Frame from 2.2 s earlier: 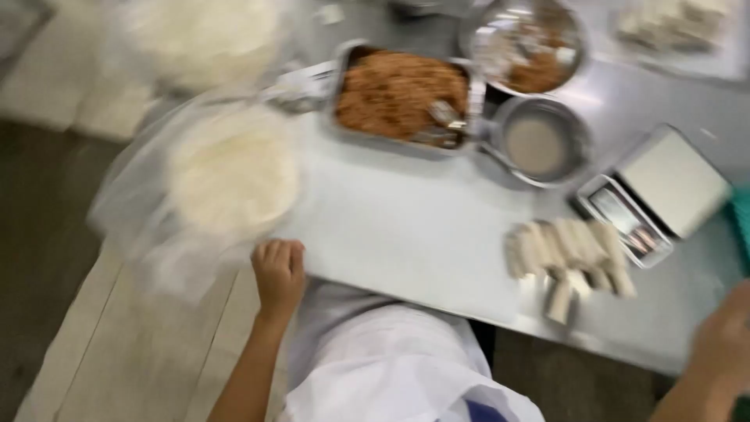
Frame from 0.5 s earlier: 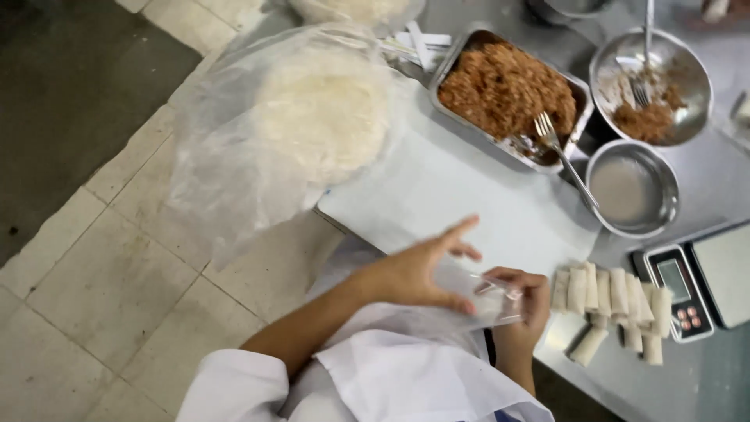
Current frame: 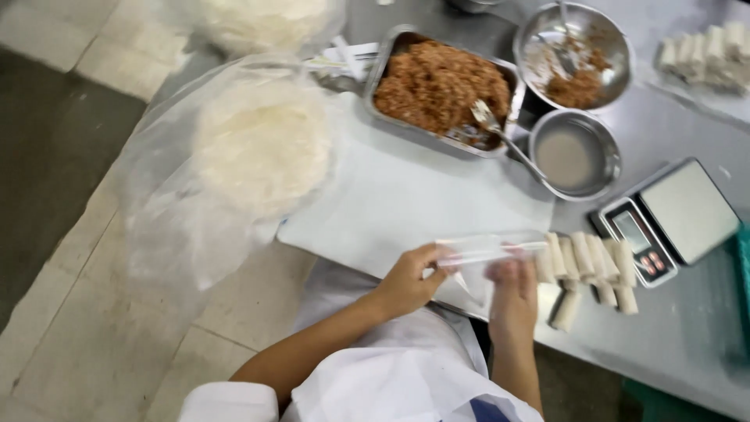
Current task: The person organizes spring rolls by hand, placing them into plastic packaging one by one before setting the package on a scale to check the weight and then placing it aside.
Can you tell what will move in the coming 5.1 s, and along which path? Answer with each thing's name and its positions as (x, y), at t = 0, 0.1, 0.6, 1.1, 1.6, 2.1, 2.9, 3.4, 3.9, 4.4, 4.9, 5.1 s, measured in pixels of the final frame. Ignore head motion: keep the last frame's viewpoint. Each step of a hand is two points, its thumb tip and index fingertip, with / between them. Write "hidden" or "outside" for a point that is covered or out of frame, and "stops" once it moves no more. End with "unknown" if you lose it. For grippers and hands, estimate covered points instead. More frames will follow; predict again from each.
small clear plastic bag: (490, 260) (490, 248) (518, 257) (474, 223) stops
bunch of four spring rolls: hidden hidden hidden (549, 256) (551, 256) (524, 271) (493, 258) (460, 249) (465, 254) (472, 260) (490, 271) (485, 265)
left hand: (453, 269)/(462, 262) (461, 256)/(466, 249) (483, 235)/(483, 219) (430, 245)/(426, 212) (459, 249)/(464, 223) (492, 220)/(493, 221) (490, 225)/(510, 234) (476, 237)/(472, 228) (479, 241)/(478, 235) (483, 247)/(484, 240) (490, 255)/(494, 251) (486, 249)/(489, 246)
right hand: (506, 265)/(504, 250) (490, 266)/(491, 260) (544, 273)/(512, 284) (532, 258)/(552, 248) (551, 270)/(562, 264) (538, 270)/(536, 253) (488, 281)/(508, 254) (507, 271)/(522, 262) (527, 278)/(533, 271) (603, 301)/(565, 298) (502, 293)/(509, 270) (492, 296)/(510, 266)

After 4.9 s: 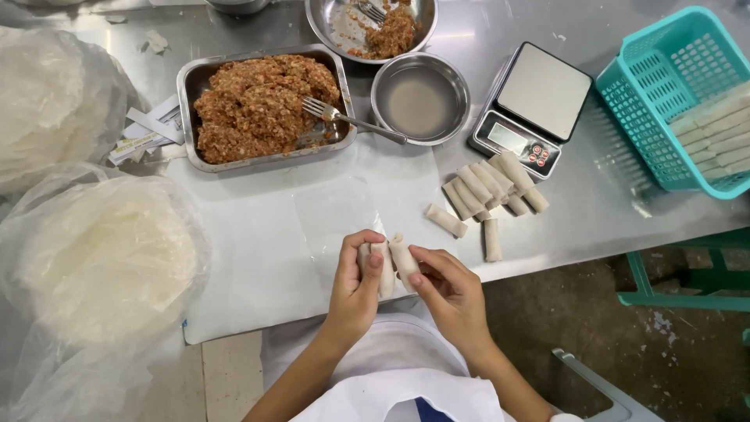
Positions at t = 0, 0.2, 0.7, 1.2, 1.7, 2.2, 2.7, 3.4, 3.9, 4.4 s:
small clear plastic bag: (340, 227) (340, 227) (340, 227) (340, 227) (340, 227) (340, 227) (340, 227) (355, 230) (365, 251) (376, 239)
bunch of four spring rolls: (388, 265) (381, 262) (376, 257) (381, 265) (378, 269) (379, 251) (395, 246) (408, 281) (395, 260) (379, 235)
left hand: (375, 253)/(383, 243) (369, 250)/(377, 240) (380, 246)/(363, 232) (390, 259)/(368, 237) (388, 271)/(354, 231) (359, 287)/(344, 222) (345, 304)/(347, 302) (385, 275)/(391, 271) (404, 281)/(409, 292) (399, 281)/(406, 281)
right hand: (410, 278)/(407, 251) (403, 286)/(402, 250) (480, 237)/(489, 236) (476, 258)/(458, 255) (415, 291)/(412, 263) (383, 303)/(398, 240) (425, 257)/(387, 239) (405, 308)/(410, 269) (394, 288)/(395, 252) (411, 242)/(369, 233)

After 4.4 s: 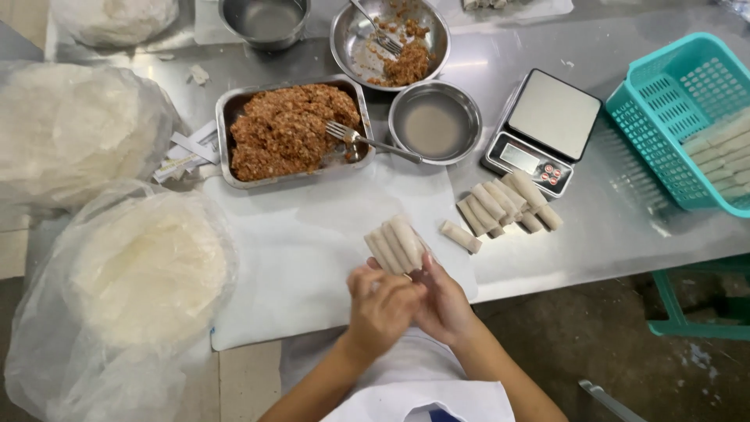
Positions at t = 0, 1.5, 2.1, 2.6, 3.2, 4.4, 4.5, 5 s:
bunch of four spring rolls: (395, 246) (392, 241) (381, 233) stops
pair of spring rolls: hidden hidden hidden hidden (489, 200) (393, 261) (392, 260) (400, 268)
left hand: (414, 291)/(421, 291) (364, 255)/(365, 257) (358, 258)/(363, 256) (358, 257)/(359, 261) (336, 265)/(351, 254) (380, 237)/(396, 237) (378, 232)/(394, 234) (373, 241)/(397, 231)
right hand: (426, 253)/(385, 245) (392, 290)/(395, 273) (400, 282)/(400, 264) (398, 279)/(401, 259) (472, 210)/(476, 194) (549, 198)/(528, 201) (531, 211)/(506, 227) (412, 295)/(417, 264)

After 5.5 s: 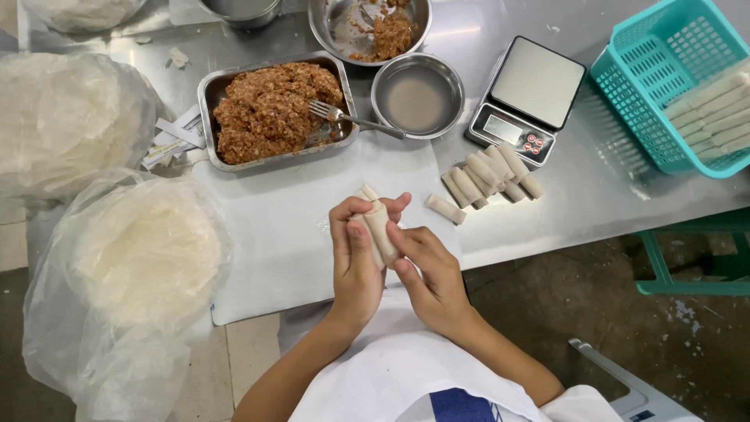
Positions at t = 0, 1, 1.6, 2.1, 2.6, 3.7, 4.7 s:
small clear plastic bag: (368, 231) (368, 231) (368, 231) (379, 235) (373, 232) (383, 230) (379, 217)
pair of spring rolls: (377, 233) (420, 227) (441, 258) (438, 288) (364, 250) (351, 224) (344, 210)
left hand: (351, 225)/(370, 209) (413, 256)/(386, 193) (440, 265)/(426, 253) (411, 286)/(409, 287) (405, 279)/(404, 277) (405, 291)/(396, 292) (361, 220)/(352, 193)
right hand: (398, 261)/(391, 224) (438, 239)/(436, 205) (446, 287)/(453, 250) (439, 310)/(444, 278) (382, 265)/(381, 240) (376, 267)/(360, 245) (375, 243)/(371, 223)

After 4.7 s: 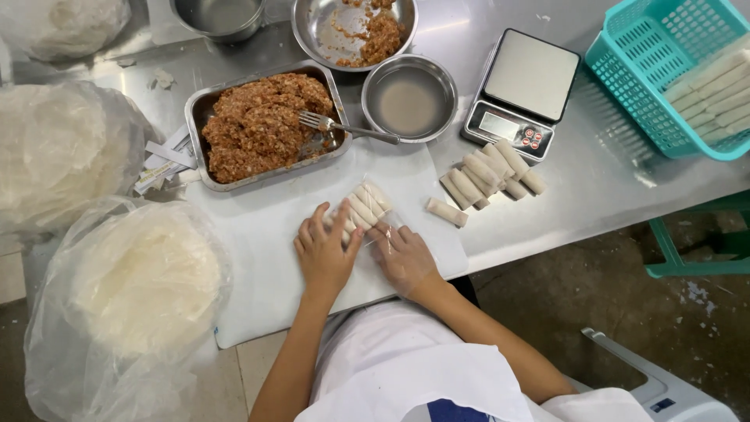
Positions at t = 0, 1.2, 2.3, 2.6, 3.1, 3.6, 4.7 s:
bunch of four spring rolls: hidden (484, 200) (369, 255) (356, 261) (373, 244) (379, 244) (380, 247)
left hand: (360, 232)/(348, 206) (420, 272)/(438, 254) (360, 229)/(370, 231) (340, 231)/(354, 238) (343, 225)/(359, 218) (355, 228)/(375, 213) (362, 231)/(372, 217)
right hand: (375, 254)/(370, 234) (484, 190)/(463, 194) (506, 174)/(510, 168) (537, 176)/(521, 188) (385, 261)/(397, 233) (385, 269)/(386, 227) (390, 276)/(385, 234)

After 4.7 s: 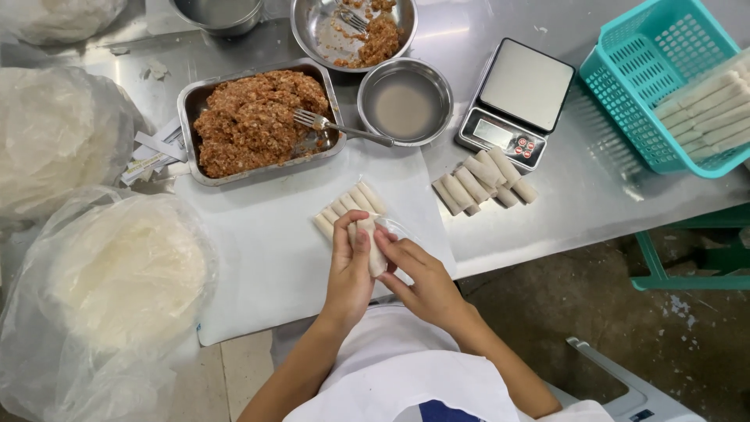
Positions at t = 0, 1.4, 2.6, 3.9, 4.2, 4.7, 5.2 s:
bunch of four spring rolls: (371, 246) (371, 249) (346, 247) (398, 225) (426, 229) (428, 306) (405, 257)
left hand: (355, 230)/(365, 216) (350, 240)/(359, 226) (355, 240)/(338, 224) (385, 275)/(357, 201) (378, 297)/(383, 286) (391, 281)/(388, 284) (412, 285)/(408, 288)
right hand: (380, 276)/(377, 234) (391, 267)/(392, 236) (394, 255)/(389, 228) (402, 255)/(410, 204) (442, 237)/(419, 224) (437, 318)/(424, 291) (398, 288)/(400, 256)

